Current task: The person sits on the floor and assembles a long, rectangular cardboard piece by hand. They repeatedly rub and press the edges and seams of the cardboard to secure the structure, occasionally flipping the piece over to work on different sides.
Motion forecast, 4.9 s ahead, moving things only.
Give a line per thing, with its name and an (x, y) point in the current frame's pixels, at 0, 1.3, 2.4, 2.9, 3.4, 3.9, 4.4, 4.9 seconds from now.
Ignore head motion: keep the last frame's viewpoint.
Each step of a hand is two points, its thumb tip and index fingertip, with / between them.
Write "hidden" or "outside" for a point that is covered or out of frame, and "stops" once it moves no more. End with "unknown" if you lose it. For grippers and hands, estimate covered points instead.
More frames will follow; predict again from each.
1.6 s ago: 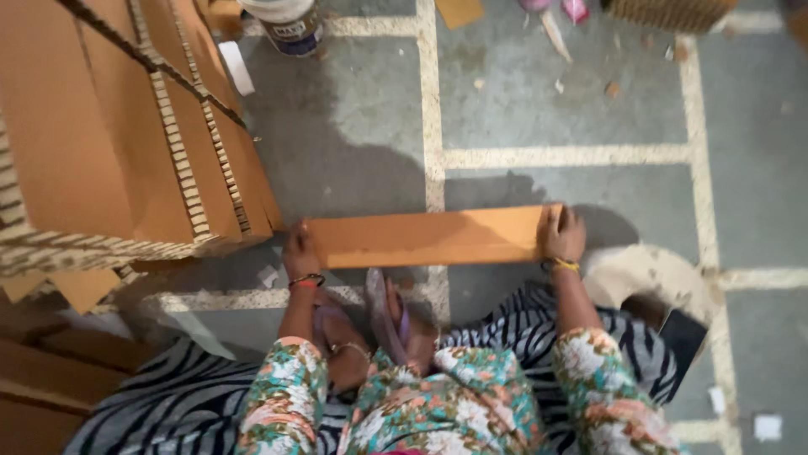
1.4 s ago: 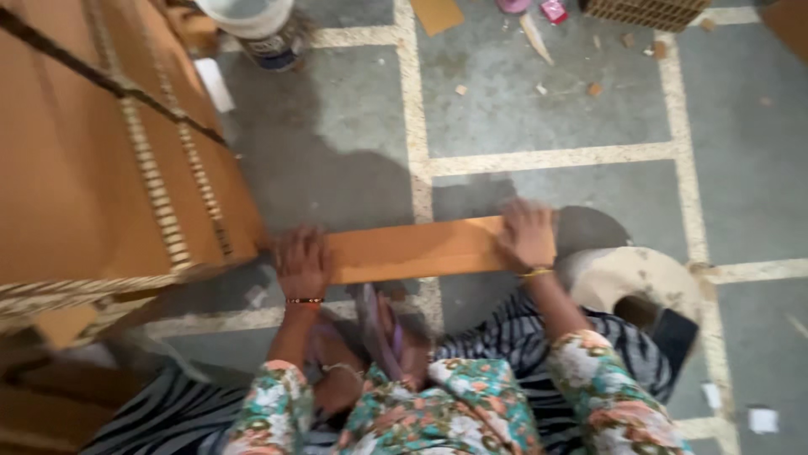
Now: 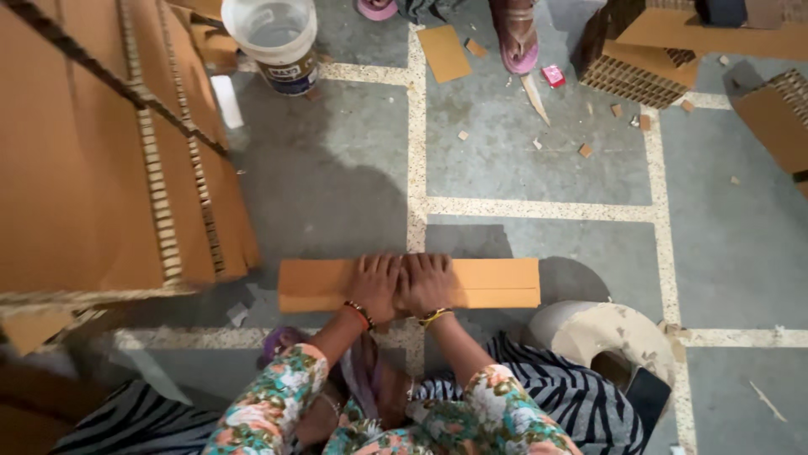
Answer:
left hand: (410, 304)/(397, 256) (327, 284)/(322, 258) (379, 262)/(372, 247) (379, 251)/(374, 254) (433, 257)/(420, 255) (442, 258)/(425, 255) (333, 260)/(327, 257) (321, 262)/(313, 260)
right hand: (402, 272)/(408, 260) (493, 276)/(497, 259) (380, 262)/(387, 258) (389, 261)/(390, 258) (471, 252)/(473, 254) (471, 250)/(475, 255) (472, 250)/(475, 255) (471, 254)/(478, 261)

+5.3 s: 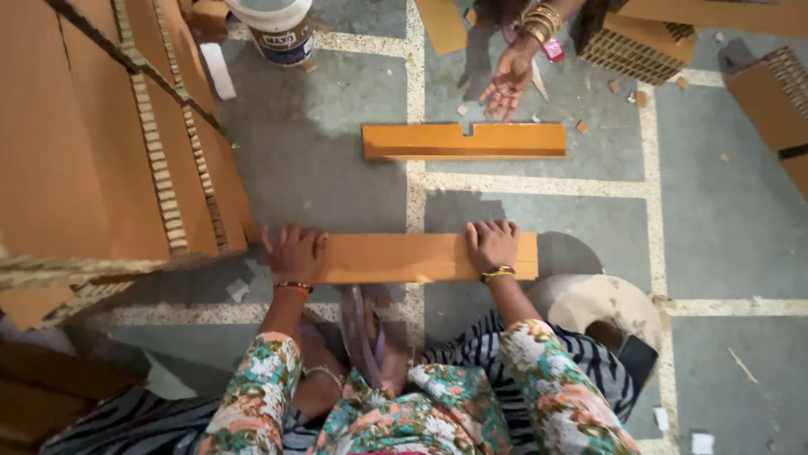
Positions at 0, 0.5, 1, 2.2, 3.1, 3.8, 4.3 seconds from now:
left hand: (326, 239)/(319, 236) (392, 242)/(381, 234) (393, 234)/(381, 231) (313, 236)/(307, 233) (403, 231)/(392, 231) (324, 231)/(313, 228) (298, 224)/(294, 225)
right hand: (471, 226)/(474, 228) (386, 246)/(389, 239) (387, 239)/(389, 233) (521, 228)/(515, 232) (402, 233)/(406, 230) (479, 237)/(487, 224) (525, 226)/(522, 231)

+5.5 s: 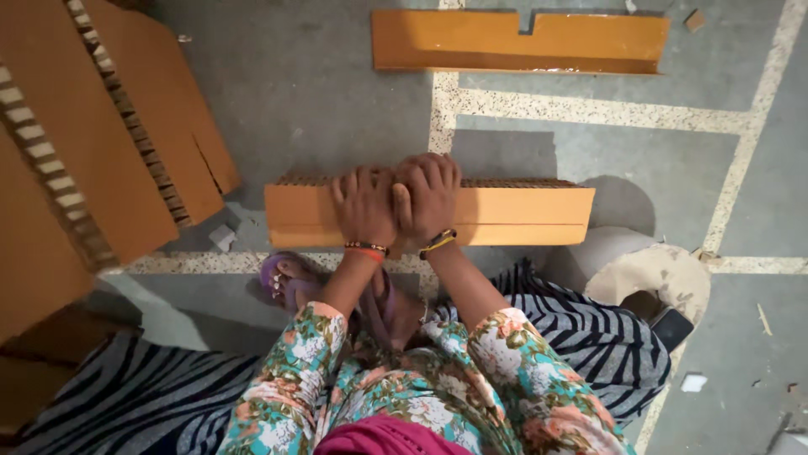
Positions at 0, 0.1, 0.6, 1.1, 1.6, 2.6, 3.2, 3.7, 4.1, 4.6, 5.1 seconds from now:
left hand: (397, 184)/(386, 175) (400, 181)/(389, 176) (310, 170)/(301, 170) (288, 172)/(281, 178) (361, 171)/(350, 167) (436, 182)/(425, 167) (309, 165)/(295, 162) (306, 163)/(301, 169) (379, 181)/(357, 166) (423, 191)/(408, 182) (404, 194)/(390, 175)
right hand: (395, 183)/(402, 166) (397, 181)/(405, 166) (493, 179)/(496, 172) (559, 173)/(557, 174) (507, 163)/(517, 155) (421, 177)/(424, 160) (563, 177)/(565, 176) (560, 175)/(562, 177) (475, 183)/(497, 164) (416, 191)/(420, 185) (417, 194)/(419, 161)

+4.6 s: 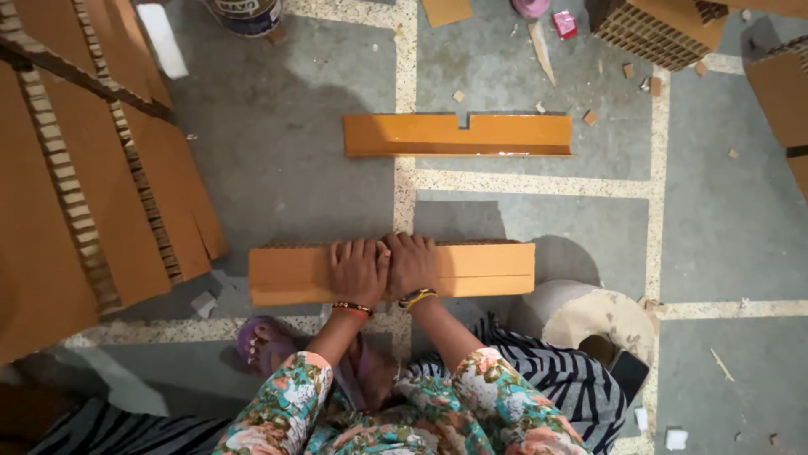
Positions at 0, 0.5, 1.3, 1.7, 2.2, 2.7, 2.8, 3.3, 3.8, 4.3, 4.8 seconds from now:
long honeycomb cardboard block: (393, 272) (394, 273) (403, 271) (396, 264) (409, 264) (405, 270) (407, 269) (404, 269) (405, 271) (400, 273) (407, 268)
left hand: (388, 251)/(375, 245) (372, 256)/(360, 241) (286, 246)/(272, 240) (258, 277)/(258, 273) (281, 220)/(269, 234) (277, 227)/(267, 236) (278, 226)/(267, 234) (400, 250)/(388, 252) (423, 248)/(417, 244) (399, 242)/(392, 241) (298, 228)/(292, 236)
right hand: (381, 250)/(385, 246) (384, 255)/(384, 227) (534, 232)/(530, 230) (539, 250)/(530, 255) (537, 246)/(546, 255) (533, 249)/(538, 249) (534, 250)/(538, 249) (439, 249)/(444, 243) (431, 243)/(435, 246) (434, 256)/(436, 251) (509, 252)/(506, 249)

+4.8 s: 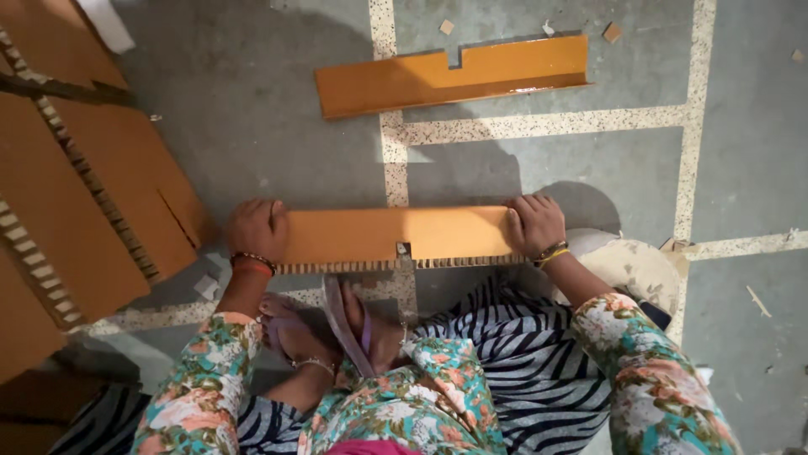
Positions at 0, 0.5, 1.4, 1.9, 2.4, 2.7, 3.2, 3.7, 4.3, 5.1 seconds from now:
left hand: (278, 203)/(275, 211) (281, 206)/(276, 209) (409, 193)/(400, 207) (290, 211)/(280, 209) (293, 211)/(280, 204) (296, 213)/(282, 206) (373, 211)/(366, 205) (384, 210)/(371, 207) (312, 214)/(301, 211) (295, 223)/(284, 214)
right hand: (511, 211)/(509, 207) (506, 214)/(506, 210) (415, 212)/(417, 205) (509, 208)/(515, 202) (510, 204)/(515, 200) (513, 210)/(517, 206) (395, 216)/(401, 210) (394, 216)/(399, 207) (473, 217)/(473, 208) (497, 218)/(500, 208)

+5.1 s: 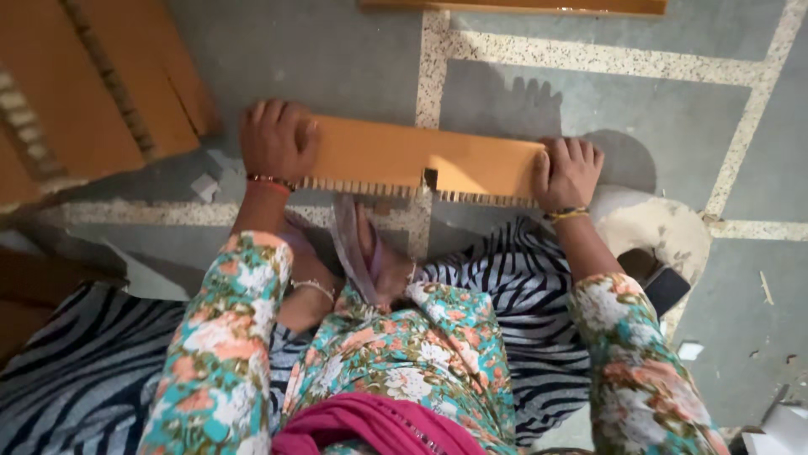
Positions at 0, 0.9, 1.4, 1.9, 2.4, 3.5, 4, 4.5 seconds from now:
left hand: (314, 127)/(303, 115) (436, 131)/(428, 127) (401, 127)/(388, 122) (333, 122)/(317, 114) (332, 126)/(318, 120) (433, 127)/(424, 102) (306, 111)/(297, 113) (307, 109)/(298, 113)
right hand: (540, 153)/(544, 143) (442, 127)/(446, 128) (459, 137)/(458, 130) (562, 143)/(558, 141) (553, 151)/(554, 149) (442, 131)/(445, 131) (558, 147)/(556, 144) (562, 146)/(559, 144)

